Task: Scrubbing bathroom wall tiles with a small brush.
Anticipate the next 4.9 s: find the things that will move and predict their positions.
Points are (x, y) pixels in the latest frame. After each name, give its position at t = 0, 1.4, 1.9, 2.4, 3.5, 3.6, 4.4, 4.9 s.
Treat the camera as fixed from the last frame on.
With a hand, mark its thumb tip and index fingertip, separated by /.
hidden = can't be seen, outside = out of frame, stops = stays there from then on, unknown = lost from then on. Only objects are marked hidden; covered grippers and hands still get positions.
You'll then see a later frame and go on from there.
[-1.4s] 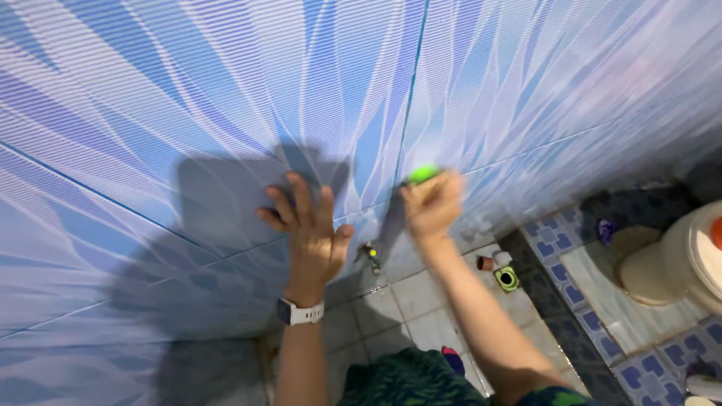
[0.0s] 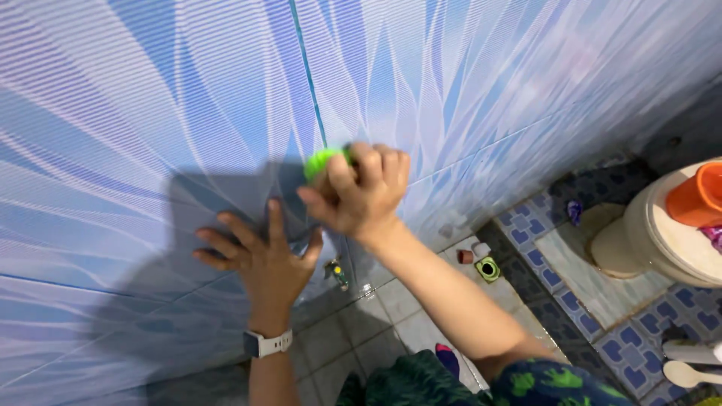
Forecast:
small wooden scrub brush with green bristles: (329, 165) (326, 197) (321, 198) (392, 167) (405, 183) (388, 202) (521, 77) (469, 77)
left hand: (319, 232)/(271, 202) (313, 225)/(262, 200) (315, 228)/(264, 200) (318, 224)/(260, 199) (366, 188)/(338, 167) (367, 187)/(339, 167) (363, 192)/(341, 164) (371, 185)/(355, 158)
right hand: (347, 165)/(361, 149) (324, 207)/(348, 194) (324, 206)/(345, 191) (393, 172)/(408, 166) (433, 168)/(439, 169) (393, 204)/(411, 193) (524, 85)/(518, 99) (453, 89)/(462, 96)

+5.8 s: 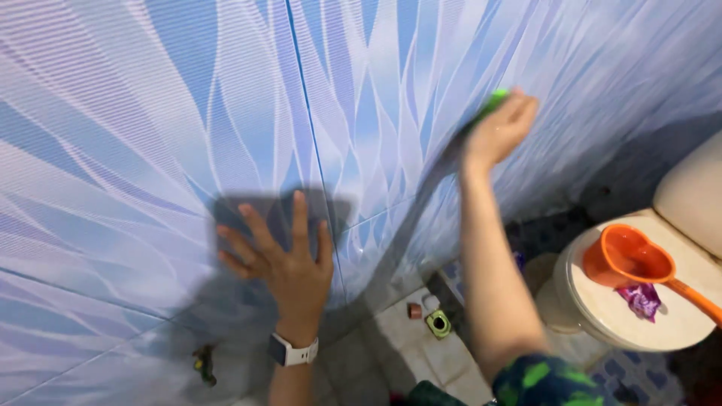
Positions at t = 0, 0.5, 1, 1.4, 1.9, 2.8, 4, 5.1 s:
small wooden scrub brush with green bristles: (496, 103) (396, 86) (466, 108) (488, 149) (485, 142) (483, 146) (496, 200) (507, 244)
left hand: (322, 219)/(299, 192) (329, 218)/(292, 195) (348, 213)/(321, 192) (301, 251)/(272, 236) (349, 229)/(336, 206) (385, 247)/(384, 225) (455, 255)/(441, 233) (506, 232)/(496, 232)
right hand: (513, 94)/(499, 101) (421, 78)/(430, 94) (472, 110)/(469, 119) (491, 147)/(482, 153) (495, 138)/(485, 143) (496, 148)/(487, 150) (530, 172)/(504, 182) (591, 238)/(585, 243)

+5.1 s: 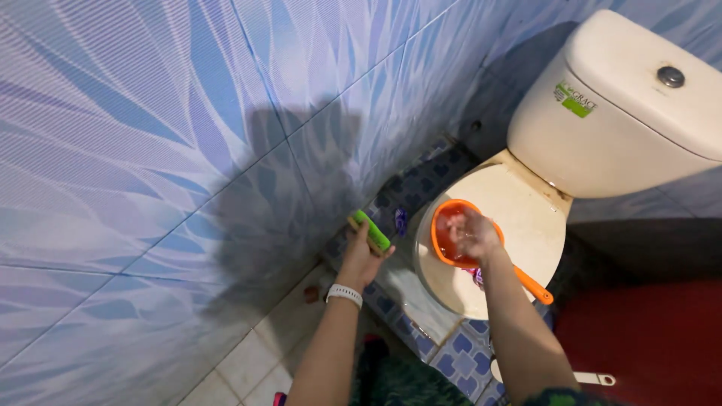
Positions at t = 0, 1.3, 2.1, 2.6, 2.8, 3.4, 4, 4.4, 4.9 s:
small wooden scrub brush with green bristles: (371, 231) (321, 193) (341, 130) (363, 115) (302, 152) (334, 107) (343, 78) (363, 64) (344, 52)
left hand: (365, 220)/(363, 219) (290, 182)/(310, 189) (241, 226)/(248, 223) (228, 236)/(234, 231) (228, 231)/(234, 226) (232, 239)/(224, 223) (227, 231)/(216, 214) (225, 233)/(213, 214) (221, 233)/(208, 205)
right hand: (457, 207)/(451, 214) (342, 171)/(303, 181) (350, 122)/(347, 126) (371, 112)/(368, 114) (326, 131)/(325, 130) (350, 94)/(346, 103) (349, 71)/(343, 75) (373, 52)/(366, 56) (354, 46)/(345, 57)

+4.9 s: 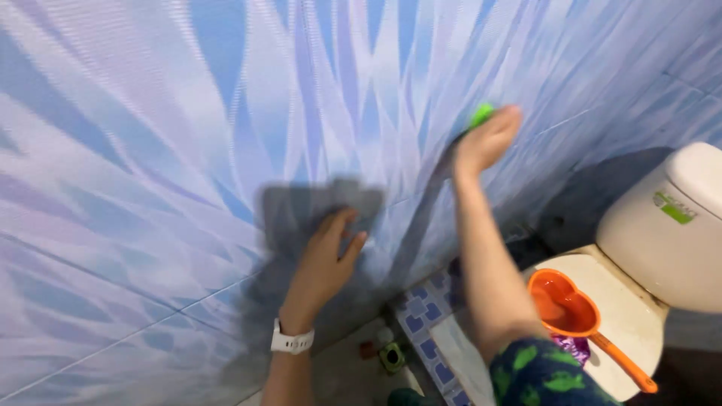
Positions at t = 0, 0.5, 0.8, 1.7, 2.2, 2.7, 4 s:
small wooden scrub brush with green bristles: (483, 116) (520, 15) outside outside hidden hidden (456, 157)
left hand: (365, 234)/(356, 211) (380, 158)/(388, 124) (367, 134)/(371, 95) (354, 138)/(353, 108) (330, 148)/(328, 116) (324, 148)/(324, 110) (306, 221)/(314, 189)
right hand: (495, 112)/(480, 120) outside/(519, 7) outside outside outside (378, 0)/outside (470, 156)/(461, 158)

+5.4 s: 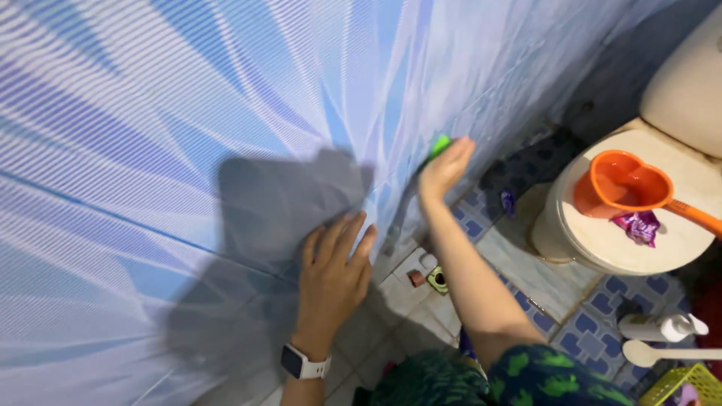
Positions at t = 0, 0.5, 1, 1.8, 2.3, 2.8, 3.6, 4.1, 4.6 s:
small wooden scrub brush with green bristles: (440, 148) (454, 151) (452, 176) (405, 223) (417, 220) (409, 216) (421, 179) (452, 161) (463, 140)
left hand: (365, 258)/(372, 227) (388, 230)/(397, 201) (385, 226)/(393, 201) (394, 250)/(407, 218) (394, 260)/(408, 230) (377, 259)/(394, 225) (372, 254)/(382, 224) (377, 242)/(387, 208) (380, 232)/(392, 199)
right hand: (450, 146)/(444, 147) (446, 156)/(470, 148) (442, 176)/(458, 174) (409, 218)/(422, 213) (422, 215)/(437, 213) (410, 218)/(432, 211) (421, 181)/(453, 169) (454, 151)/(470, 151) (457, 137)/(475, 135)

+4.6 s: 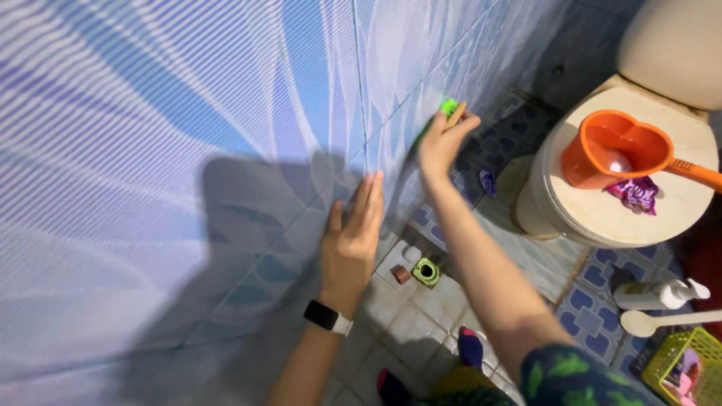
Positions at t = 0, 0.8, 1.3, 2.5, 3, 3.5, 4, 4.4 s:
small wooden scrub brush with green bristles: (448, 113) (352, 211) (253, 358) (295, 272) (281, 289) (222, 292) (223, 267) (273, 283)
left hand: (365, 221)/(375, 185) (365, 227)/(350, 213) (277, 339)/(254, 341) (292, 279)/(271, 302) (267, 302)/(252, 316) (222, 292)/(197, 321) (234, 263)/(201, 294) (263, 288)/(251, 299)
right hand: (441, 110)/(460, 107) (376, 241)/(365, 189) (311, 367)/(266, 368) (309, 264)/(283, 267) (305, 253)/(279, 263) (317, 247)/(298, 256) (323, 244)/(307, 252) (329, 245)/(317, 253)

